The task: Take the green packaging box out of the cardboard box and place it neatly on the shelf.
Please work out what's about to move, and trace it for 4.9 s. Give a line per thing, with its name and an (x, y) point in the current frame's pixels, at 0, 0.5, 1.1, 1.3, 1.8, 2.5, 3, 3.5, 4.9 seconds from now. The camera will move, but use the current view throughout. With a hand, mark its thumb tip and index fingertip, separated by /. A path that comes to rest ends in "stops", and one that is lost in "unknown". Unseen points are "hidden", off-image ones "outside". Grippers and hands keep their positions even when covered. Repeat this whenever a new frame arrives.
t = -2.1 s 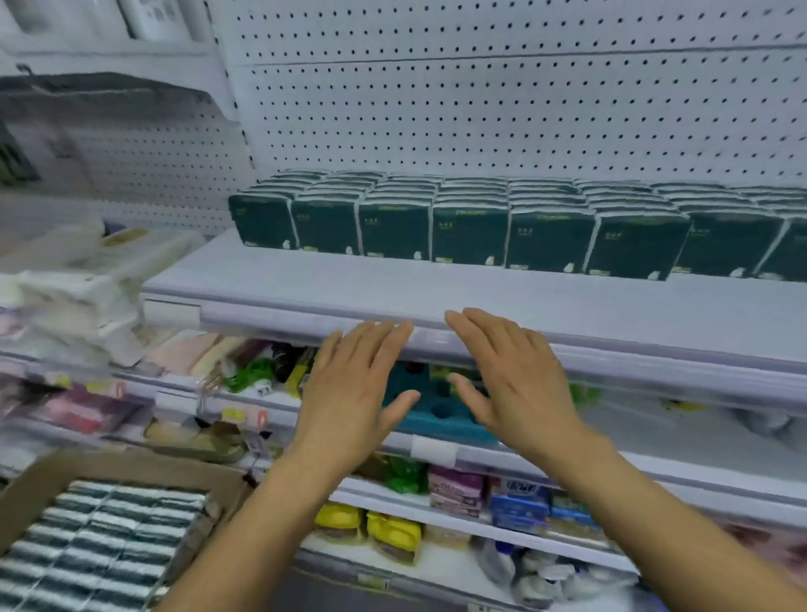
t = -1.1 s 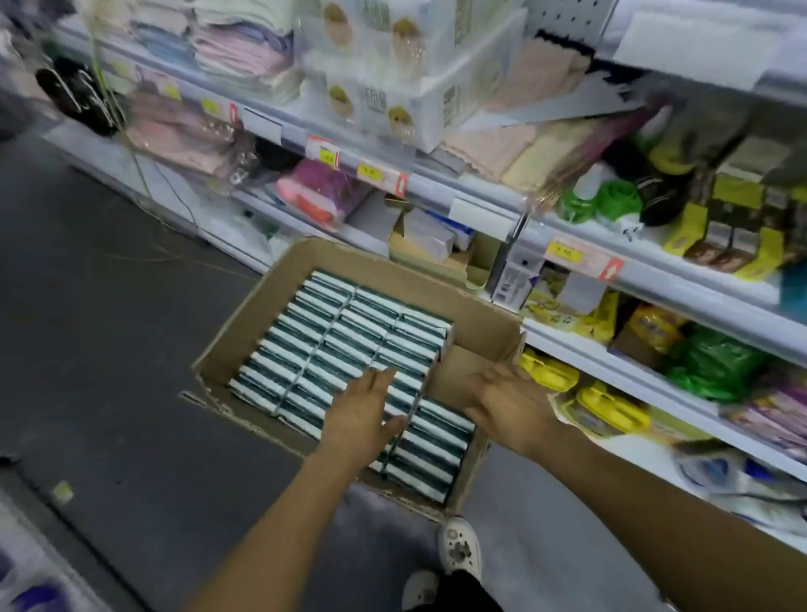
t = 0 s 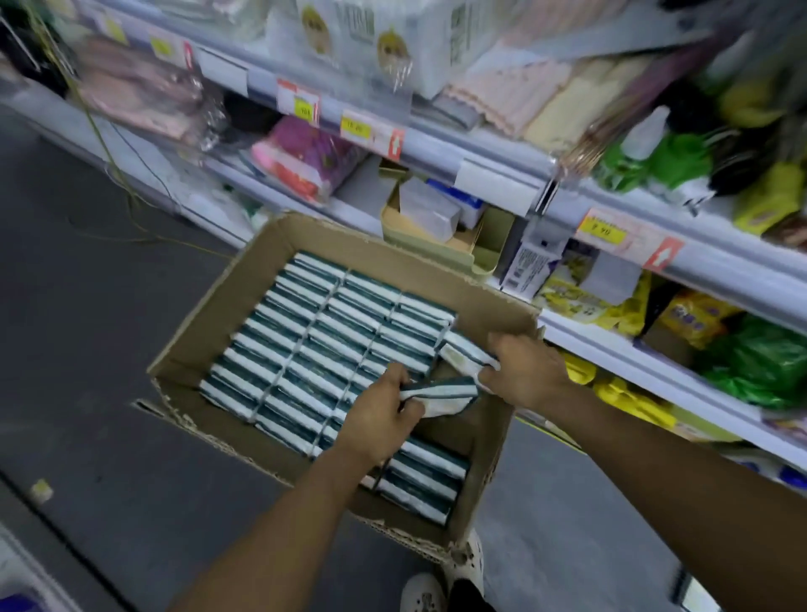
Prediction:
green tissue pack: (467, 356) (669, 354) hidden hidden hidden hidden hidden hidden hidden
green tissue pack: (439, 396) (580, 428) hidden hidden hidden hidden hidden hidden hidden
left hand: (420, 397)/(410, 389) (544, 346)/(570, 364) unknown
right hand: (482, 364)/(499, 364) (701, 429)/(718, 394) unknown

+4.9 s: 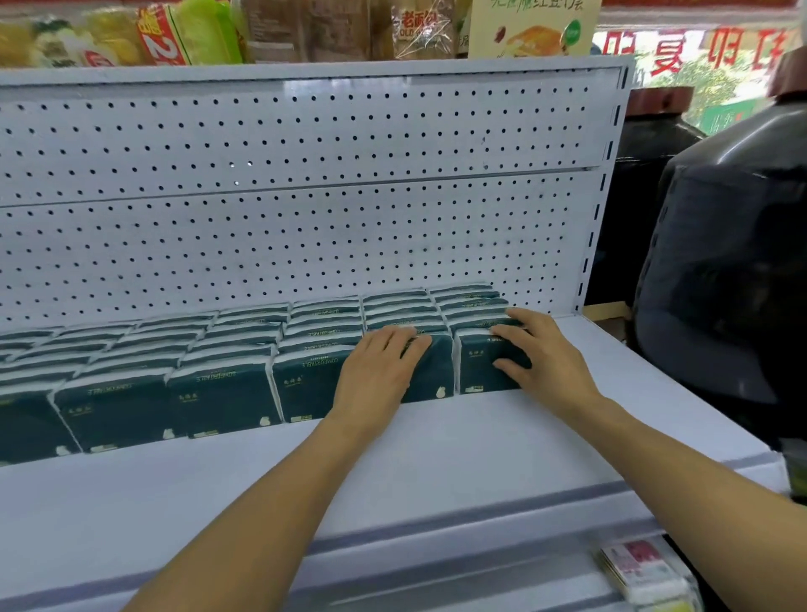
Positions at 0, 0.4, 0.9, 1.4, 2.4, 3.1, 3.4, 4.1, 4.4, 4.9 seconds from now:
left hand: (393, 396)/(416, 346) (391, 398)/(414, 347) (408, 399)/(396, 330) outside/(203, 608) unknown
right hand: (499, 361)/(498, 327) (497, 360)/(491, 328) (488, 377)/(493, 326) outside/(344, 568) unknown

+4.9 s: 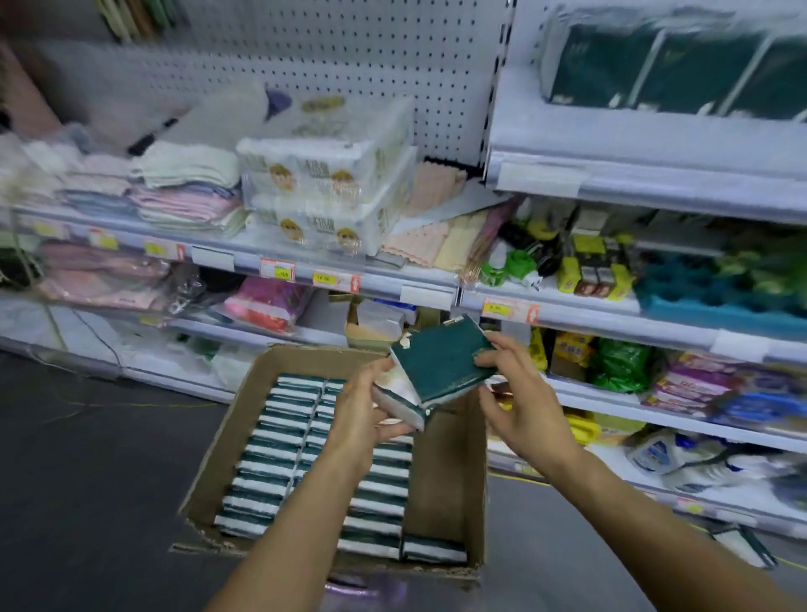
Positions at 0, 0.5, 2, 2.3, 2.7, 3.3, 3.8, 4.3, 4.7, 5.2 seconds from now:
green tissue pack: (443, 360) (498, 233) (600, 68) (612, 48) (612, 48) (612, 48) (612, 68) (606, 74) (600, 76) (600, 76)
green tissue pack: (403, 397) (424, 234) (546, 72) (550, 61) (635, 14) (705, 86) (697, 84) (683, 78) (695, 80) (695, 80)
left hand: (386, 369)/(398, 363) (460, 256)/(423, 237) (525, 70)/(493, 39) (529, 58)/(507, 23) (574, 2)/(582, 45) (688, 83)/(720, 36) (585, 93)/(612, 7) (574, 111)/(603, 36) (601, 84)/(617, 4) (570, 184)/(565, 112)
right hand: (481, 390)/(476, 363) (501, 263)/(511, 253) (616, 77)/(626, 36) (611, 101)/(622, 8) (659, 43)/(650, 49) (708, 93)/(728, 27) (705, 105)/(726, 44) (689, 100)/(705, 39) (687, 89)/(714, 31) (639, 188)/(661, 136)

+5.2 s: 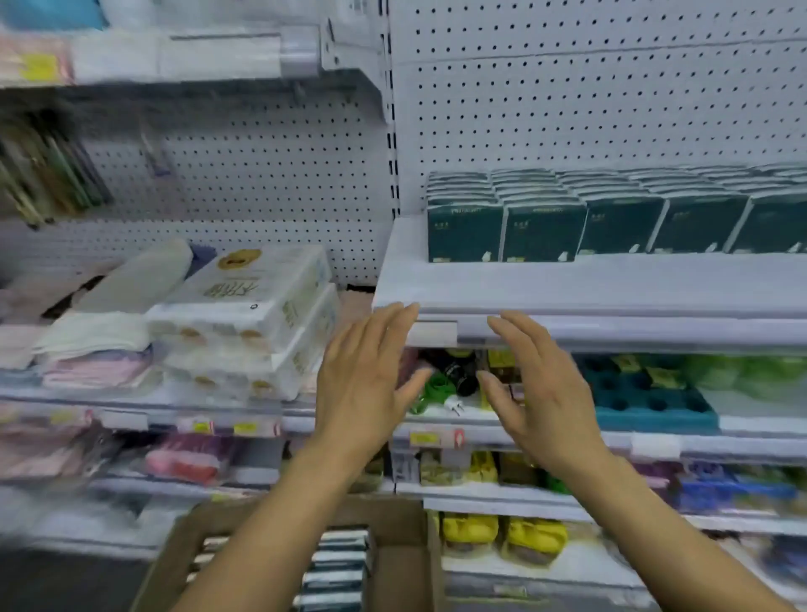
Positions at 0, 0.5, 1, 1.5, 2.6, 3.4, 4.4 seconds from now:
green tissue pack: hidden outside outside outside (361, 538) (672, 334) (626, 233)
green tissue pack: hidden outside outside outside (307, 569) (625, 309) (580, 245)
left hand: (428, 365)/(410, 307) outside/(303, 611) outside outside (376, 547)/(351, 532) (605, 316)/(614, 317) (563, 244)/(534, 209)
right hand: (485, 367)/(493, 320) outside outside outside (386, 558)/(397, 527) (668, 295)/(683, 296) (647, 231)/(657, 229)

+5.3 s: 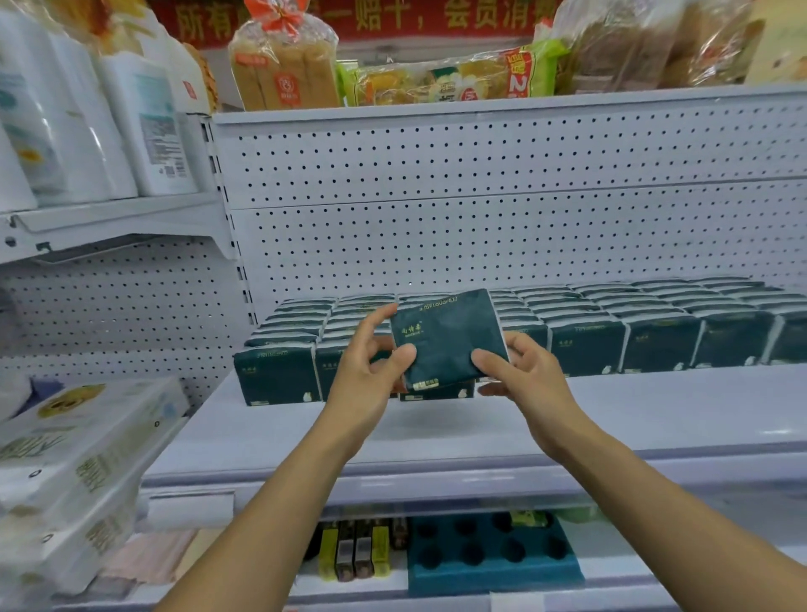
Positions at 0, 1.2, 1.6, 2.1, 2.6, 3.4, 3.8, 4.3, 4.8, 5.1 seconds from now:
green tissue pack: (438, 391) (445, 366) (444, 366) (436, 368) stops
green tissue pack: (448, 339) (511, 361) (509, 361) (516, 357) stops
left hand: (409, 343)/(398, 305) (424, 384)/(434, 342) (425, 385)/(433, 343) (437, 413)/(426, 358) outside/(230, 586) outside outside outside outside outside
right hand: (475, 353)/(482, 333) (521, 371)/(525, 337) (520, 368)/(520, 336) (498, 385)/(499, 352) outside/(301, 571) outside outside outside outside outside

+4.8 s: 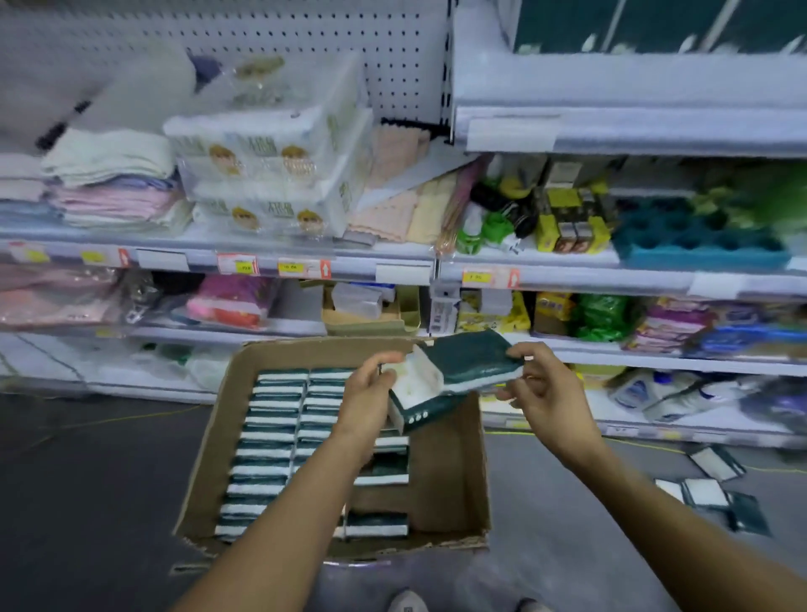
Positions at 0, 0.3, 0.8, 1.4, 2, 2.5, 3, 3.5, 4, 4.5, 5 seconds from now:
green tissue pack: (469, 361) (584, 305) outside outside outside outside outside outside outside outside outside
green tissue pack: (422, 391) (526, 315) outside outside outside outside outside outside outside outside outside
left hand: (389, 373)/(403, 357) (546, 306)/(508, 293) outside outside outside outside outside outside outside outside outside
right hand: (516, 378)/(508, 359) (618, 356)/(640, 312) outside outside outside outside outside outside outside outside outside

